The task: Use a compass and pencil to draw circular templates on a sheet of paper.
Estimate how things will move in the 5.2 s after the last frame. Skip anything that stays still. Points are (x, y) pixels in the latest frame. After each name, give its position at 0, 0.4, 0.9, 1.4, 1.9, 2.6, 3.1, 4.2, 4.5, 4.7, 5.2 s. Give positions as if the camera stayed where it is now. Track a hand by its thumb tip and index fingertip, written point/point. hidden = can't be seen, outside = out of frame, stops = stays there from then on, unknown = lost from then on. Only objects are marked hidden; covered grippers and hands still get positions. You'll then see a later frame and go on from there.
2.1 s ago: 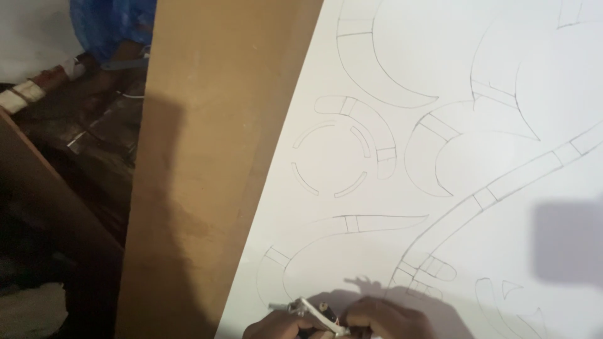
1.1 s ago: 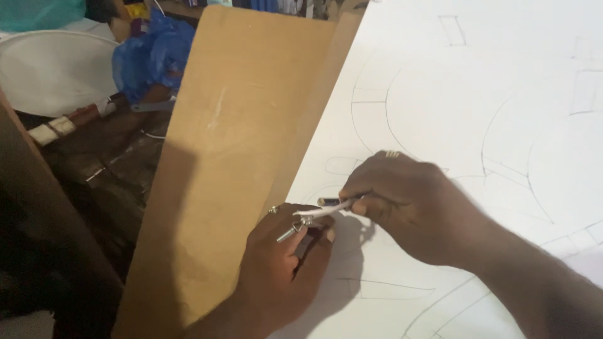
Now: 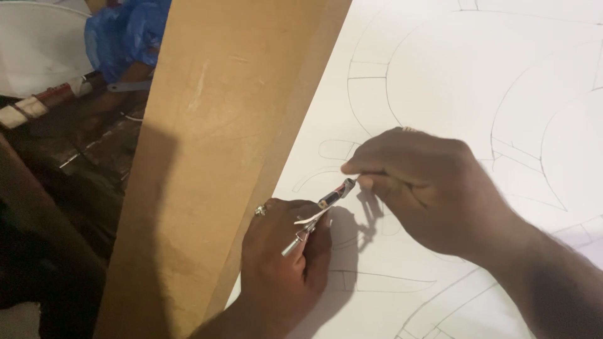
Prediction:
metal compass with short pencil: (318, 214) (314, 222) (316, 216) (331, 222) (321, 227) (322, 222) (323, 223) (325, 226) (326, 227) (326, 229) (303, 214)
left hand: (324, 223)/(324, 216) (326, 227)/(323, 215) (323, 226)/(322, 214) (330, 235)/(330, 217) (313, 242)/(318, 221) (327, 231)/(323, 220) (332, 231)/(330, 229) (333, 231)/(332, 224) (334, 229)/(332, 226) (335, 229)/(333, 226) (310, 229)/(320, 215)
right hand: (362, 179)/(350, 167) (363, 173)/(352, 158) (344, 200)/(340, 171) (352, 198)/(349, 176) (349, 198)/(349, 178) (349, 197)/(349, 178) (345, 199)/(350, 180) (344, 200)/(352, 185) (345, 203)/(350, 187) (346, 204)/(351, 189) (355, 223)/(345, 192)

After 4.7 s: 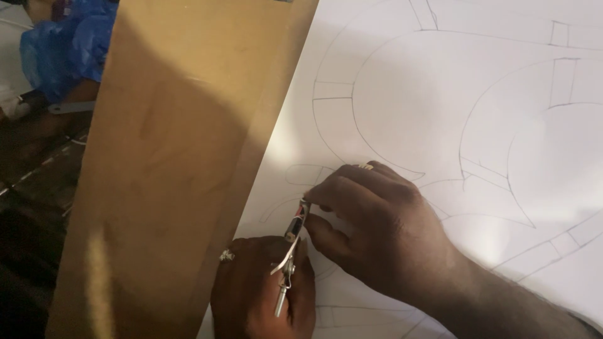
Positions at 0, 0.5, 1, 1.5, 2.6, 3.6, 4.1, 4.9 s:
metal compass with short pencil: (291, 250) (267, 233) (277, 241) (294, 270) (278, 247) (295, 266) (316, 272) (324, 274)
left hand: (302, 247)/(298, 245) (276, 249)/(285, 233) (274, 243)/(285, 236) (280, 248)/(294, 244) (275, 244)/(289, 240) (280, 244)/(289, 243) (275, 242)/(289, 245) (267, 251)/(283, 253)
right hand: (310, 219)/(313, 203) (319, 242)/(306, 210) (305, 295)/(294, 276) (291, 308)/(297, 289) (346, 217)/(343, 214) (299, 307)/(302, 287) (303, 297)/(296, 276) (314, 296)/(310, 278)

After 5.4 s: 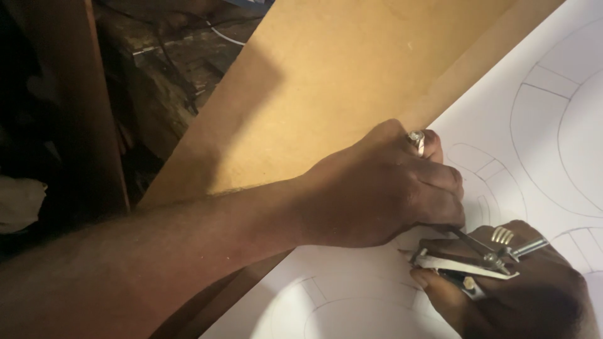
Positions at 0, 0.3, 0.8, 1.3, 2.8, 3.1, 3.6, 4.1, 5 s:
metal compass with short pencil: (468, 265) (469, 265) (471, 268) (471, 266) (472, 263) (474, 259) (445, 218) (455, 254) (477, 246)
left hand: (441, 215)/(447, 223) (443, 226)/(444, 229) (447, 229)/(446, 233) (446, 228)/(447, 233) (441, 240)/(444, 226) (444, 240)/(445, 227) (421, 227)/(421, 217) (413, 253)/(413, 234) (420, 256)/(407, 243)
right hand: (425, 276)/(429, 256) (428, 278)/(433, 254) (427, 281)/(433, 254) (428, 282)/(434, 252) (443, 281)/(446, 259) (448, 278)/(450, 254) (484, 250)/(482, 228) (471, 241)/(479, 215) (444, 225)/(472, 199)

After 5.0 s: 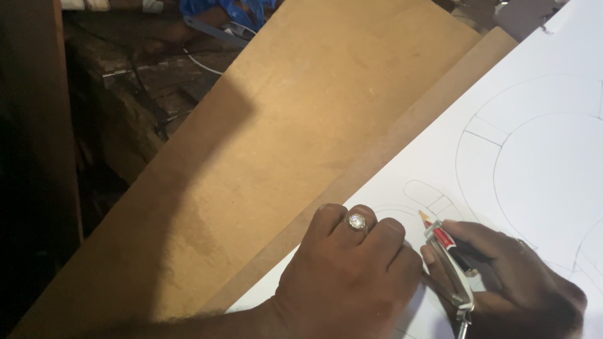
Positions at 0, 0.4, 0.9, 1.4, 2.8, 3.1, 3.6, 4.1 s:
metal compass with short pencil: (452, 276) (453, 281) (454, 281) (455, 279) (457, 278) (453, 276) (431, 235) (437, 292)
left hand: (402, 284)/(390, 270) (400, 283)/(385, 273) (401, 285)/(385, 274) (402, 290)/(385, 275) (404, 294)/(392, 275) (401, 298)/(389, 278) (402, 258)/(399, 251) (390, 262)/(387, 275)
right hand: (422, 253)/(447, 231) (426, 252)/(454, 224) (444, 273)/(456, 233) (446, 276)/(455, 228) (444, 255)/(458, 235) (445, 264)/(460, 231) (454, 273)/(455, 257) (402, 303)/(409, 276)

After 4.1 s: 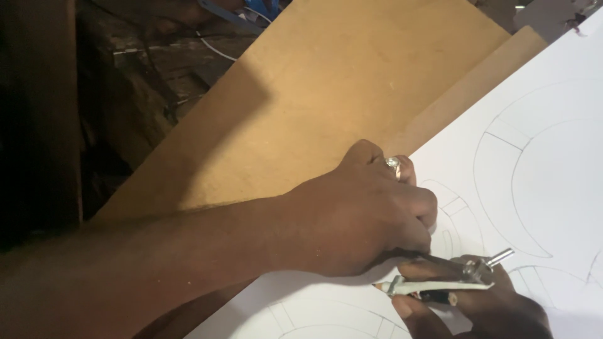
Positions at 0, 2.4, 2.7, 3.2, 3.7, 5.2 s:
metal compass with short pencil: (445, 283) (457, 296) (457, 296) (458, 296) (458, 296) (469, 297)
left hand: (402, 250)/(397, 264) (414, 260)/(414, 268) (415, 263)/(415, 268) (411, 265)/(416, 269) (410, 263)/(415, 266) (410, 256)/(413, 267)
right hand: (407, 297)/(415, 271) (418, 295)/(422, 277) (414, 288)/(424, 269) (416, 290)/(425, 268) (414, 289)/(424, 276) (500, 280)/(501, 274)

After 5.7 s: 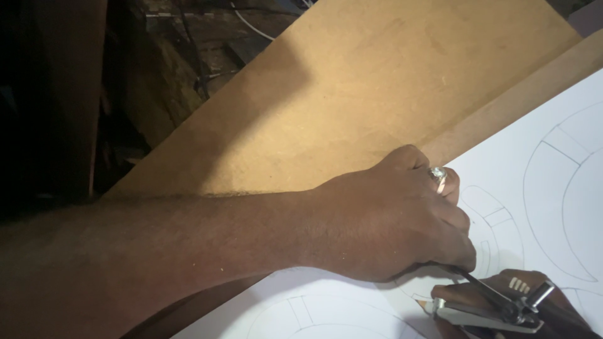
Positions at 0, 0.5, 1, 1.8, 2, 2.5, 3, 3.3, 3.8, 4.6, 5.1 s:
metal compass with short pencil: (490, 316) (472, 313) (494, 310) (486, 307) (493, 304) (485, 314) (496, 304) (497, 283) (500, 262) (501, 268) (498, 274)
left hand: (446, 266)/(461, 273) (434, 262)/(446, 277) (444, 280)/(450, 273) (438, 282)/(439, 271) (439, 279)/(437, 273) (440, 282)/(433, 272) (441, 272)/(432, 270) (441, 274)/(434, 265) (442, 254)/(437, 249) (435, 257)/(430, 255) (429, 257)/(420, 255)
right hand: (481, 301)/(474, 299) (437, 305)/(439, 282) (472, 314)/(477, 306) (481, 323)/(471, 291) (490, 316)/(483, 282) (472, 330)/(478, 307) (474, 327)/(477, 310) (499, 282)/(497, 260) (509, 257)/(502, 232) (488, 285)/(510, 236) (491, 273)/(518, 244)

